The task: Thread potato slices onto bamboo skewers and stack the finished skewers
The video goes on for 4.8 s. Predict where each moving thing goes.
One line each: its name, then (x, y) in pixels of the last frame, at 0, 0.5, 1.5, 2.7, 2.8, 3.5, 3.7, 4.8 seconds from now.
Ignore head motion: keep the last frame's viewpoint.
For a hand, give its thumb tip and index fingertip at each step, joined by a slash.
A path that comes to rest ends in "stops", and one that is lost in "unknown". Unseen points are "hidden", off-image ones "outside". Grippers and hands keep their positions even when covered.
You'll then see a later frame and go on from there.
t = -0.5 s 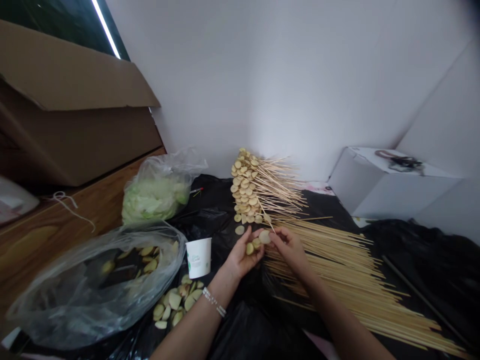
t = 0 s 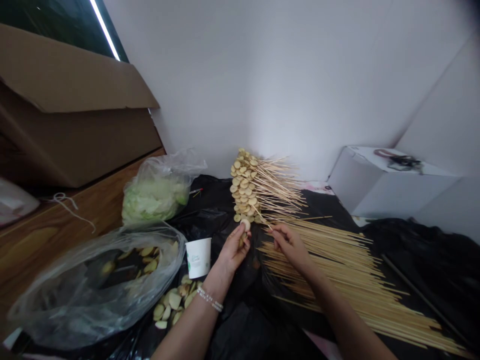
bamboo skewer: (273, 231) (274, 237) (275, 239) (273, 242) (273, 242) (264, 244) (255, 248) (275, 236)
round potato slice: (269, 228) (264, 233) (264, 236) (263, 236) (262, 236) (252, 235) (245, 241) (266, 222)
round potato slice: (245, 225) (239, 222) (236, 222) (235, 222) (235, 222) (245, 239) (258, 232) (263, 238)
left hand: (246, 225)/(245, 226) (240, 224)/(239, 224) (238, 224)/(236, 223) (236, 224)/(235, 223) (236, 225)/(236, 224) (248, 231)/(249, 224) (256, 230)/(260, 226) (260, 233)/(261, 234)
right hand: (273, 231)/(269, 235) (275, 239)/(273, 244) (276, 241)/(275, 249) (275, 242)/(274, 251) (275, 242)/(274, 252) (259, 248)/(256, 246) (253, 256)/(247, 249) (265, 237)/(268, 238)

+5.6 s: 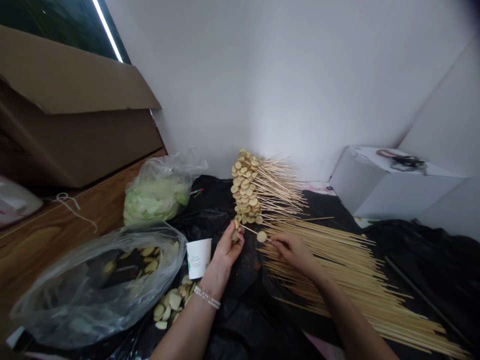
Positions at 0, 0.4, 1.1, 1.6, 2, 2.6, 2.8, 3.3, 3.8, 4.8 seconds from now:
white paper cup: (199, 258) (199, 258) (199, 258) (199, 258) (199, 258) (199, 258) (199, 258) (199, 272) stops
bamboo skewer: (271, 241) (271, 242) (268, 244) (266, 247) (267, 248) (272, 238) (270, 240) (268, 241) (268, 240) (278, 231)
round potato slice: (262, 237) (261, 237) (259, 239) (258, 241) (258, 241) (265, 230) (262, 234) (261, 234) (260, 234) (272, 225)
round potato slice: (235, 236) (237, 236) hidden hidden hidden hidden hidden hidden hidden (252, 243)
left hand: (235, 222)/(236, 221) (237, 222)/(238, 220) (241, 223)/(240, 226) (243, 224)/(243, 229) (245, 224)/(244, 230) (249, 239)/(251, 235) (213, 238)/(217, 232) (192, 273)/(200, 268) (198, 271)/(204, 273) (254, 228)/(254, 224)
right hand: (272, 242)/(269, 249) (272, 242)/(270, 249) (268, 244)/(265, 251) (266, 246)/(261, 252) (265, 246)/(261, 253) (272, 237)/(266, 240) (269, 240)/(263, 243) (268, 242)/(262, 244) (268, 241)/(262, 243) (276, 231)/(274, 234)

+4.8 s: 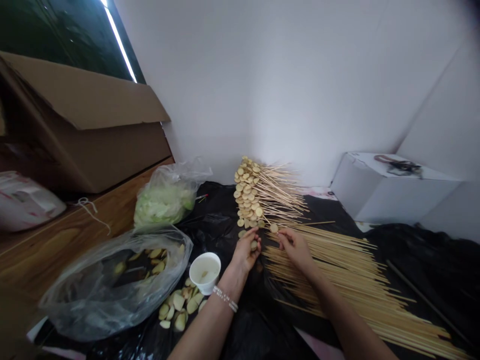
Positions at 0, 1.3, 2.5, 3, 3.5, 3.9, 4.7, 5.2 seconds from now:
bamboo skewer: (280, 234) (270, 249) (272, 239) (280, 235) (282, 237) (281, 241) stops
round potato slice: (274, 228) (263, 243) (266, 234) (274, 231) (276, 234) (275, 239) stops
round potato slice: hidden (249, 228) (257, 225) (263, 222) (265, 227) (264, 234) stops
round potato slice: (254, 245) hidden (255, 241) (257, 234) (255, 228) (252, 227) stops
right hand: (278, 233)/(276, 237) (268, 248)/(265, 256) (272, 240)/(267, 244) (279, 236)/(275, 239) (282, 237)/(281, 245) (281, 242)/(283, 252) (280, 244)/(283, 254) (278, 245)/(283, 255)

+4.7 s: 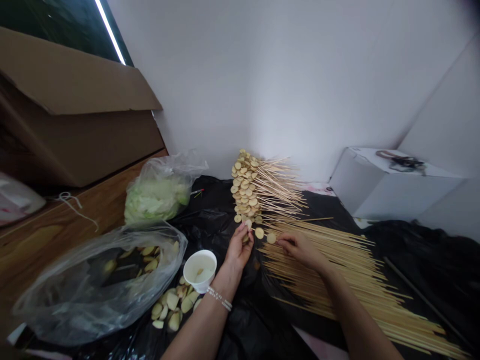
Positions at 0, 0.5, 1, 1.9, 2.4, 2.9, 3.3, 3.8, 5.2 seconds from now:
right hand: (277, 241)/(281, 252) (275, 242)/(280, 253) (281, 237)/(284, 248) (278, 240)/(280, 250) (279, 240)/(280, 250) (280, 241)/(281, 251) (279, 242)/(280, 253) (279, 241)/(278, 249) (275, 240)/(272, 246)

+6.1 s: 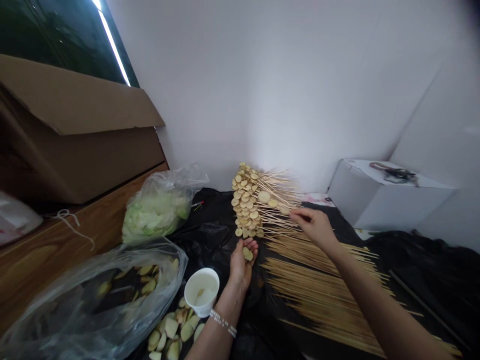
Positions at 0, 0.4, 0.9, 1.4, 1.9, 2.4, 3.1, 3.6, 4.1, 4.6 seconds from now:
bamboo skewer: (288, 210) (263, 174) (260, 173) (262, 173) hidden hidden hidden hidden hidden hidden
round potato slice: (273, 203) (258, 171) (254, 171) hidden hidden hidden hidden hidden hidden hidden
round potato slice: (264, 197) (250, 167) (248, 167) (250, 168) hidden hidden hidden hidden hidden hidden
round potato slice: (255, 191) (244, 162) stops
round potato slice: (247, 254) (249, 254) (250, 254) (250, 253) (255, 250) (256, 247) (255, 249) stops
left hand: (243, 240)/(251, 239) (244, 240)/(252, 240) (245, 240)/(253, 240) (246, 239)/(253, 239) (257, 249)/(257, 235) (261, 247)/(257, 234) (257, 245)/(258, 234) stops
right hand: (292, 214)/(288, 215) (266, 175)/(262, 175) (260, 173)/(257, 173) (273, 178)/(270, 179) (293, 242)/(290, 245) (305, 251)/(298, 258) (297, 250)/(290, 256) (291, 248)/(288, 253) stops

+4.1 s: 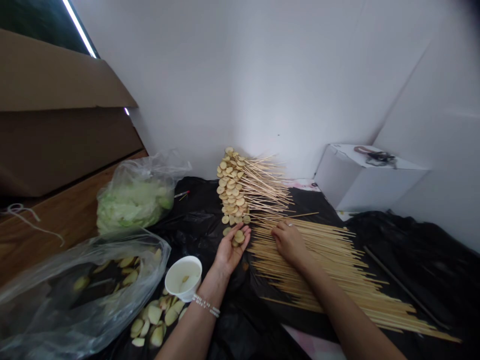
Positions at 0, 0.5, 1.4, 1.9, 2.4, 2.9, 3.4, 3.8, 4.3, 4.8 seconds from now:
right hand: (275, 233)/(272, 238) (275, 235)/(274, 240) (277, 236)/(273, 238) (275, 234)/(274, 238) (273, 231)/(273, 235) (269, 238)/(263, 237) (273, 239)/(262, 232) (271, 236)/(264, 232) (270, 236)/(264, 233) (266, 239)/(262, 239)

